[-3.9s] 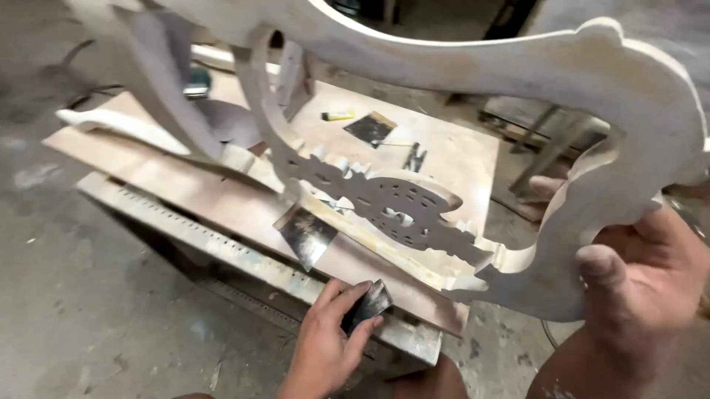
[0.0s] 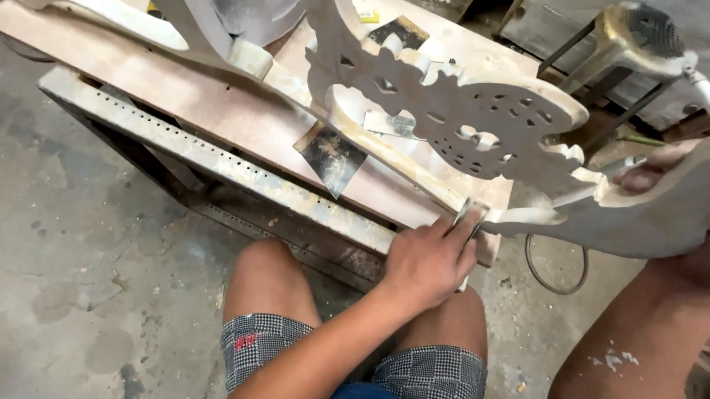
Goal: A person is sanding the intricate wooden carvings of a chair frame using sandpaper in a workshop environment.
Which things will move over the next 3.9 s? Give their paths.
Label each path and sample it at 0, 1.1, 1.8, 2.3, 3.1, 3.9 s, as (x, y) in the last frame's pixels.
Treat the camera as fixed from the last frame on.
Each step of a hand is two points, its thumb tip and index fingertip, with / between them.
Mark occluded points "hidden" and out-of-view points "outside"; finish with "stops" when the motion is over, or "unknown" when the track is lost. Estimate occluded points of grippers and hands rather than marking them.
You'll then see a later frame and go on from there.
folded dark sandpaper: (468, 218) (464, 210) (460, 214) (432, 203) (460, 215) (460, 212)
left hand: (473, 242)/(478, 210) (466, 240)/(473, 200) (469, 237)/(470, 220) (433, 229)/(448, 195) (474, 242)/(468, 200) (472, 241)/(469, 199)
right hand: outside/(658, 157) (709, 173)/(633, 146) (691, 167)/(644, 143) outside/(681, 125) (693, 167)/(703, 123) (708, 166)/(692, 122)

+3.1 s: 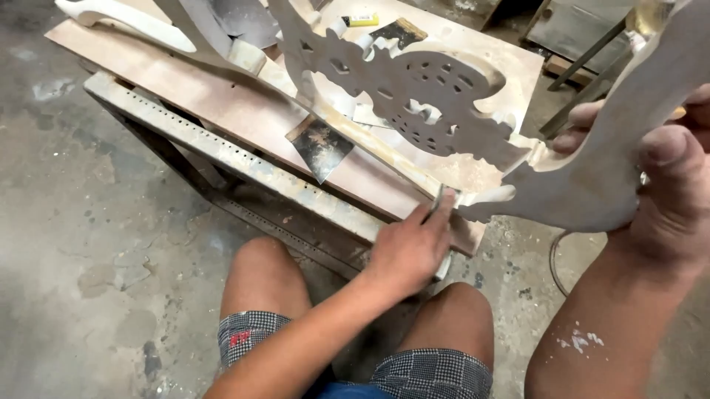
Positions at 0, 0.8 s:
right hand: (639, 134)/(659, 92) (639, 126)/(643, 90)

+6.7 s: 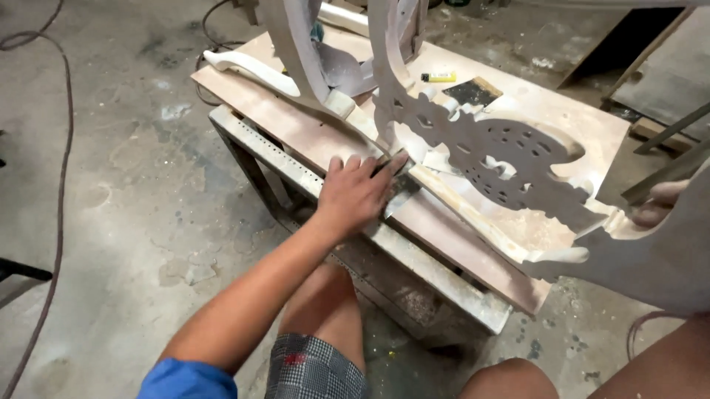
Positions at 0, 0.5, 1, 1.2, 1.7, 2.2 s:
folded dark sandpaper: (393, 165) (366, 196) (381, 210) (407, 225) (401, 173) (407, 172)
left hand: (399, 182)/(410, 157) (361, 219)/(371, 185) (400, 231)/(387, 188) (408, 240)/(414, 208) (404, 187)/(409, 155) (407, 183)/(410, 157)

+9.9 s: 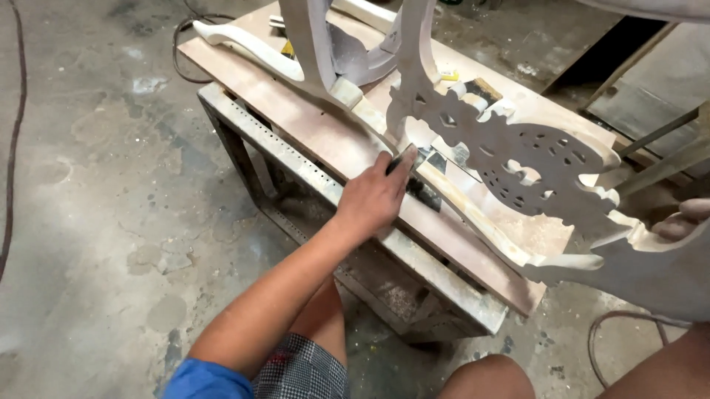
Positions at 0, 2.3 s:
folded dark sandpaper: (404, 160) (427, 163)
left hand: (408, 180)/(414, 148) (415, 207)/(441, 167)
right hand: (703, 211)/(685, 210) (666, 204)/(697, 225)

